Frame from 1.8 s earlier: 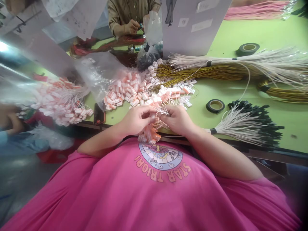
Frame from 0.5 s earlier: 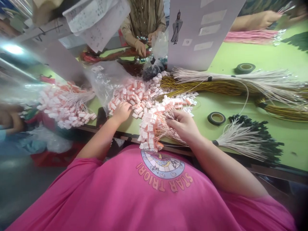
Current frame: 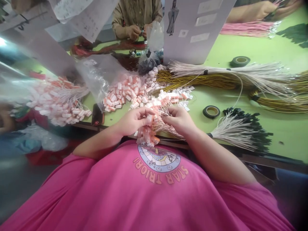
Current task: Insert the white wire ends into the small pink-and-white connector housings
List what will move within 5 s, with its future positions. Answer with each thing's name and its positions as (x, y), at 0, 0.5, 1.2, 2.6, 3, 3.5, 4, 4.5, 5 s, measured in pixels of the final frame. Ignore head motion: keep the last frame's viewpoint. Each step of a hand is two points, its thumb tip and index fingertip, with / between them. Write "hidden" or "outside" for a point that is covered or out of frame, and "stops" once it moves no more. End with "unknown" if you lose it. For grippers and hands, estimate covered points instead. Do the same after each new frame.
small pink-and-white connector housing: hidden hidden hidden hidden (147, 113) (150, 118) (154, 121) hidden hidden
left hand: (152, 121)/(154, 115) (157, 120)/(158, 115) (156, 120)/(156, 117) (128, 98)/(132, 97) (149, 111)/(150, 110) (155, 120)/(154, 115) (155, 123)/(156, 120) (132, 100)/(132, 98) (129, 96)/(132, 98)
right hand: (162, 119)/(165, 121) (163, 121)/(165, 123) (160, 119)/(166, 123) (161, 116)/(164, 120) (160, 118)/(164, 122) (162, 120)/(166, 125) (159, 122)/(164, 126) (160, 116)/(159, 114) (162, 116)/(162, 118)

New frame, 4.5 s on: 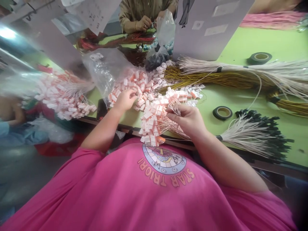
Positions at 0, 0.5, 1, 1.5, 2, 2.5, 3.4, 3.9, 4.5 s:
white wire bundle with pink-and-white connectors: (165, 112) (166, 111) (169, 110) (169, 111) (168, 111) (166, 112) (166, 112) (170, 111) (172, 111)
small pink-and-white connector housing: hidden (135, 98) (156, 117) (160, 120) (160, 122) hidden hidden hidden hidden
small pink-and-white connector housing: hidden hidden hidden hidden hidden hidden (139, 103) (159, 117) (157, 120)
left hand: (137, 97)/(137, 94) (135, 92)/(138, 94) (160, 120)/(161, 113) (162, 121)/(165, 117) (158, 125)/(163, 119) (136, 103)/(136, 101) (140, 107)/(136, 104) (159, 120)/(158, 117) (159, 123)/(160, 116)
right hand: (167, 114)/(167, 113) (170, 115)/(169, 117) (168, 118)/(168, 121) (166, 121)/(167, 124) (162, 124)/(165, 127) (167, 116)/(167, 116) (164, 129)/(166, 132) (164, 125)/(165, 124) (166, 121)/(171, 123)

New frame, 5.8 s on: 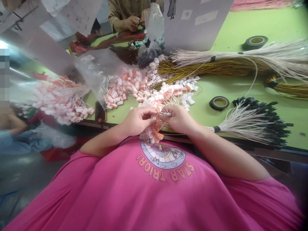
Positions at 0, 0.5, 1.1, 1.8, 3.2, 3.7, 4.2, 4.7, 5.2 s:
white wire bundle with pink-and-white connectors: (166, 106) (163, 107) (160, 108) (163, 106) (160, 109) (158, 109) (159, 108) (160, 109) (170, 107)
left hand: (157, 120)/(158, 117) (153, 122)/(156, 119) (135, 111)/(136, 110) (154, 115)/(155, 109) unknown
right hand: (159, 116)/(165, 120) (158, 120)/(161, 123) (163, 112)/(164, 113) (161, 112)/(162, 117) (161, 112)/(162, 114) (163, 112)/(161, 114) (163, 112)/(163, 113) (159, 113)/(164, 117) (167, 100)/(172, 106)

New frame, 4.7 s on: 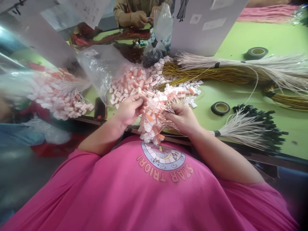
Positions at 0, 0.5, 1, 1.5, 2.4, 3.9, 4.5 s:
white wire bundle with pink-and-white connectors: (164, 110) (174, 109) (172, 109) (167, 108) stops
left hand: (145, 99)/(146, 102) (178, 141)/(179, 145) (137, 103)/(140, 102) (131, 109)/(131, 110) (149, 118)/(149, 112) (135, 106)/(134, 103) (154, 115)/(149, 111)
right hand: (164, 114)/(168, 118) (172, 102)/(177, 108) (177, 100)/(182, 104) (169, 108)/(170, 110) (165, 115)/(168, 118) (167, 112)/(167, 110) (169, 116)/(167, 117)

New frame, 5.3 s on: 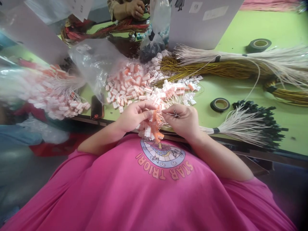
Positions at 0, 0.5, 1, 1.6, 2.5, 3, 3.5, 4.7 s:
left hand: (155, 114)/(155, 110) (157, 118)/(159, 113) (127, 102)/(126, 96) (122, 101)/(122, 101) (153, 116)/(154, 108) (153, 115)/(156, 108) (151, 114)/(155, 110) (155, 115)/(158, 109)

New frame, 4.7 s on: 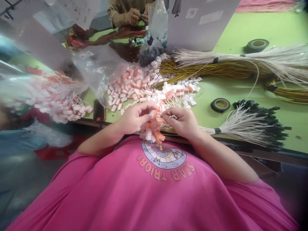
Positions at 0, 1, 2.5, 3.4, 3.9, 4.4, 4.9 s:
left hand: (156, 116)/(158, 111) (156, 120)/(160, 117) (153, 115)/(160, 110) (155, 118)/(157, 113) (158, 120)/(162, 118) (115, 109)/(113, 106) (147, 117)/(148, 107)

